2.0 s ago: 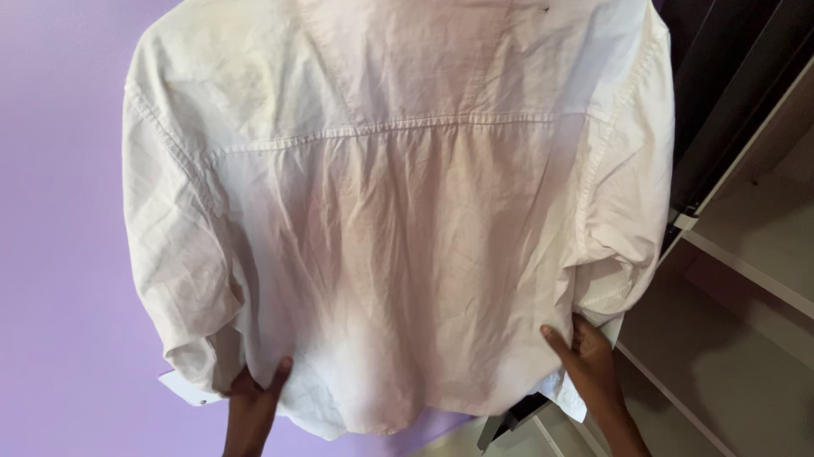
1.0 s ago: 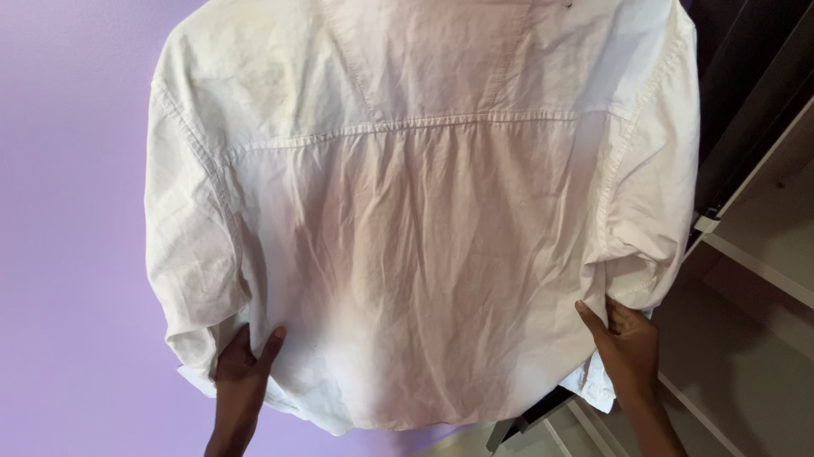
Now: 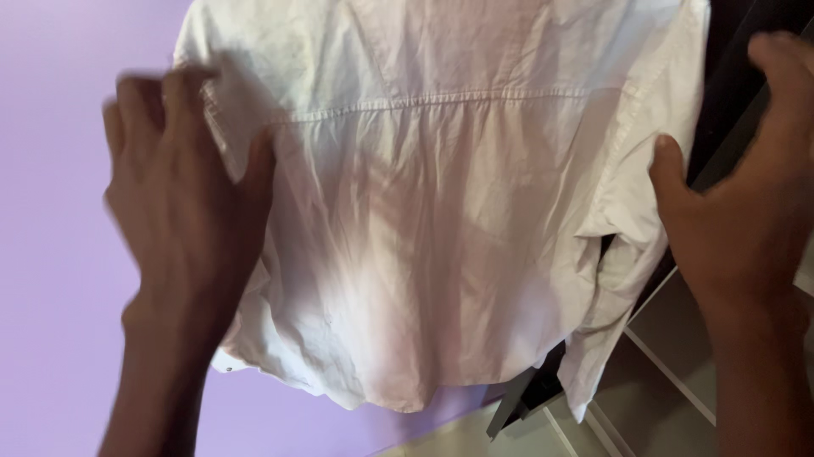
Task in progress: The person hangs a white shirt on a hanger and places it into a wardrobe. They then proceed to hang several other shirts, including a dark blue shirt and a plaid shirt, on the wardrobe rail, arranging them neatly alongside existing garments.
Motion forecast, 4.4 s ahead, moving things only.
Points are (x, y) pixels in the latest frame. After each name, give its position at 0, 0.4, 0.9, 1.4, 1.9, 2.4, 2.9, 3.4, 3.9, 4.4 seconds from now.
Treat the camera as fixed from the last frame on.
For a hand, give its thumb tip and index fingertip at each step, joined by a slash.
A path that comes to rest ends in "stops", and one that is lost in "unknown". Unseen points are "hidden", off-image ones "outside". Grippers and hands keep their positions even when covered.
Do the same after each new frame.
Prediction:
white collared shirt on a hanger: (432, 190) (415, 176) (403, 158) (389, 132) (387, 111) (392, 121) (383, 116) (387, 129) (381, 128) (392, 117)
left hand: (275, 138)/(206, 84) (222, 38)/outside (198, 28)/(175, 11) (184, 22)/(177, 4) (174, 2)/(156, 8) (210, 95)/(183, 88) (196, 108)/(126, 59) (326, 177)/(330, 68) (258, 186)/(292, 114) (332, 194)/(379, 159)
right hand: (673, 147)/(750, 75) (628, 74)/outside (639, 6)/outside outside (647, 20)/outside (616, 109)/(616, 99) (564, 108)/(635, 55) (449, 163)/(447, 77) (485, 194)/(505, 114) (455, 171)/(428, 110)

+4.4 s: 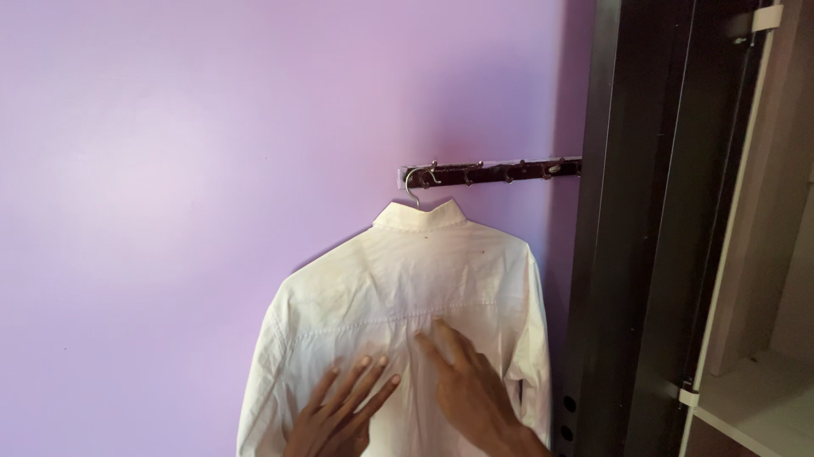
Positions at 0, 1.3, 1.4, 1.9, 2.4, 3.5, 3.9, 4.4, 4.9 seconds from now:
white collared shirt on a hanger: (401, 345) (400, 345) (399, 346) (404, 340) (405, 339) (413, 329) (411, 328) (404, 316) (388, 310)
left hand: (359, 408)/(394, 375) (376, 442)/(374, 394) (374, 439)/(374, 393) (347, 387)/(384, 327) (333, 329)/(312, 261) (333, 272)/(326, 266) (316, 268)/(318, 274) (302, 248)/(305, 249) (271, 237)/(276, 251)
right hand: (448, 380)/(424, 339) (480, 431)/(460, 357) (475, 423)/(458, 351) (453, 331)/(446, 264) (459, 326)/(449, 253) (469, 273)/(475, 211) (487, 266)/(487, 217) (484, 248)/(487, 224) (479, 226)/(493, 227)

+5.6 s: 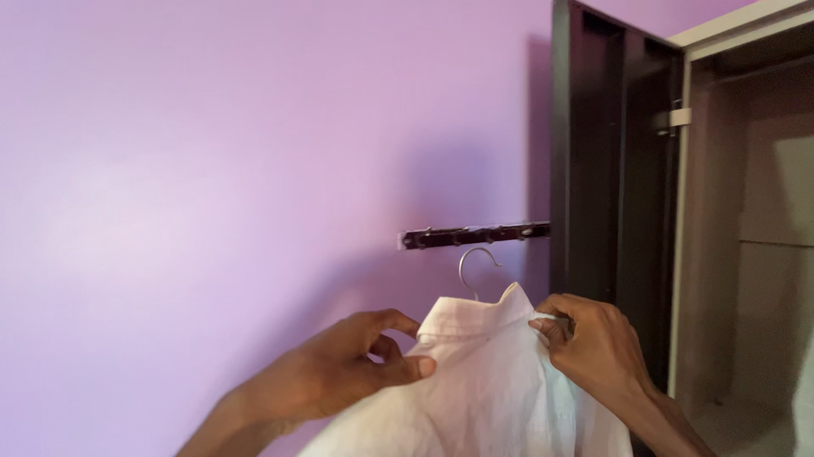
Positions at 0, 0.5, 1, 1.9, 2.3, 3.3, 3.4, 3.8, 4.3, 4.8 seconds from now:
white collared shirt on a hanger: (483, 394) (625, 387) (755, 365) (787, 294) (806, 269) outside outside outside outside outside
left hand: (433, 359)/(418, 341) (612, 341)/(616, 351) (757, 305)/(767, 315) (790, 186)/(786, 209) outside/(806, 168) outside outside outside outside outside
right hand: (532, 322)/(539, 320) (674, 326)/(681, 324) (779, 289)/(780, 277) (756, 187)/(744, 205) outside/(811, 146) outside outside outside outside outside

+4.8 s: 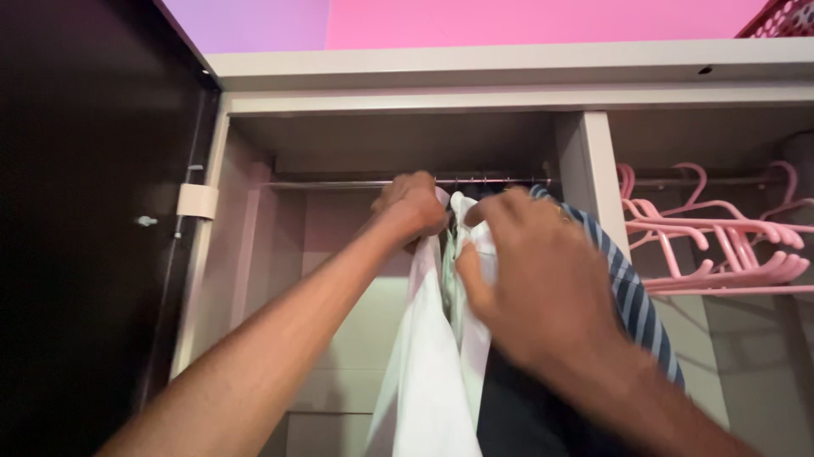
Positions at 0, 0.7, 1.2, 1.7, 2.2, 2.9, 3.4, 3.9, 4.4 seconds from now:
white collared shirt on a hanger: (424, 355) (432, 391) (424, 382) (410, 381) (361, 415) (257, 416) (233, 420) (219, 430) (225, 424)
left hand: (446, 224)/(431, 213) (448, 221)/(442, 205) (436, 235)/(431, 232) (409, 237)/(406, 226) (360, 232)/(356, 223) (249, 273)/(248, 257) (260, 272)/(258, 259) (240, 272)/(250, 252) (274, 254)/(266, 222)
right hand: (469, 251)/(478, 225) (550, 222)/(554, 205) (551, 217)/(558, 213) (529, 183)/(531, 183) (509, 190)/(514, 190) (504, 215)/(464, 167) (506, 210)/(462, 168) (506, 207)/(490, 191) (511, 199)/(497, 192)

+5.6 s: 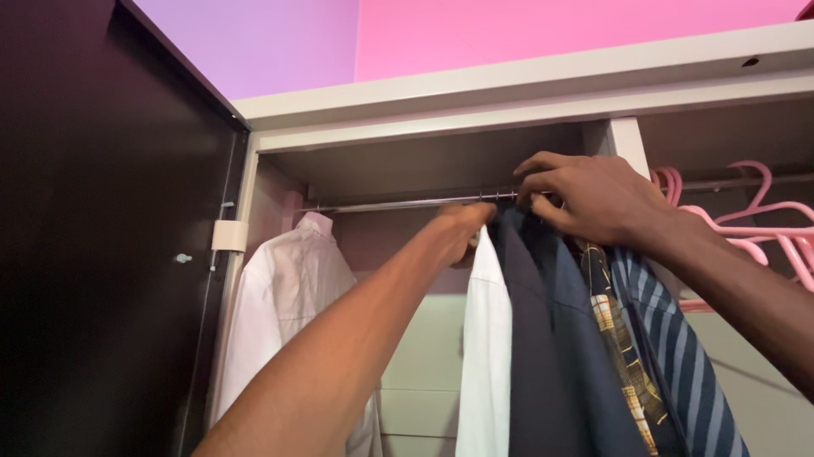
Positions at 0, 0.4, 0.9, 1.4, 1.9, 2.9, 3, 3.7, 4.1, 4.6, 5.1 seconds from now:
bright white shirt on a hanger: (486, 336) (485, 342) (472, 341) (433, 345) (368, 359) (343, 375) (339, 379) (322, 383) (322, 389) (270, 409) (270, 409)
charcoal dark shirt on a hanger: (534, 336) (534, 336) (534, 336) (534, 336) (534, 336) (534, 336) (534, 336) (534, 336) (534, 336) (534, 336) (511, 367)
left hand: (494, 209)/(485, 221) (485, 217)/(467, 218) (464, 214)/(453, 210) (426, 213)/(415, 214) (371, 223)/(361, 226) (314, 273)/(337, 255) (343, 259)/(335, 244) (326, 236)/(312, 242) (335, 240)/(315, 248) (383, 244)/(364, 242) (495, 210)/(491, 228)

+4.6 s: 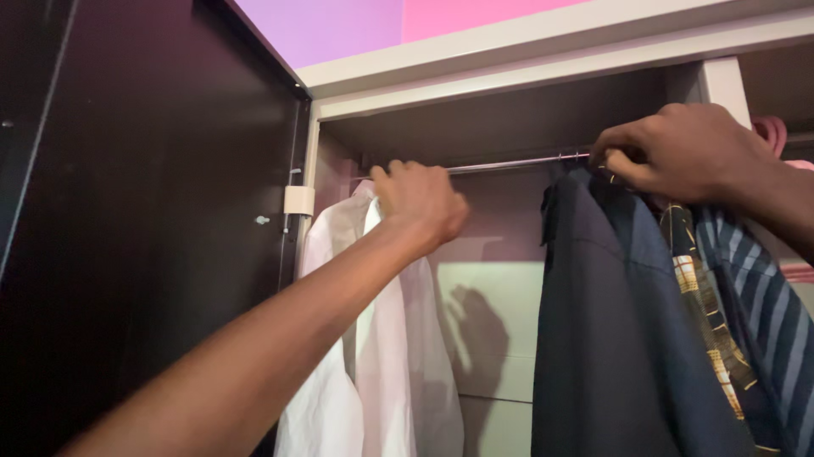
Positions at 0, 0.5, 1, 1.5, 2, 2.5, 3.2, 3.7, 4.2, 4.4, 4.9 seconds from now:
charcoal dark shirt on a hanger: (585, 324) (582, 318) (582, 317) (496, 327) (439, 328) (425, 331) (428, 334) (425, 344) (431, 331) stops
left hand: (448, 200)/(429, 199) (564, 164)/(557, 184) (566, 153)/(571, 178) (486, 152)/(486, 174) (438, 165)/(432, 181) (408, 175)/(400, 188) (415, 202)/(407, 212) (420, 211)/(394, 186) (404, 184)/(371, 172) (410, 193)/(366, 185) (403, 162)/(390, 194)
right hand: (616, 160)/(609, 152) (617, 161)/(600, 152) (621, 159)/(608, 151) (624, 162)/(613, 157) (612, 163)/(603, 156) (607, 165)/(597, 161) (610, 168)/(604, 161) (603, 176)/(582, 146) (591, 185)/(548, 139) (606, 180)/(581, 156) (611, 177)/(602, 174)

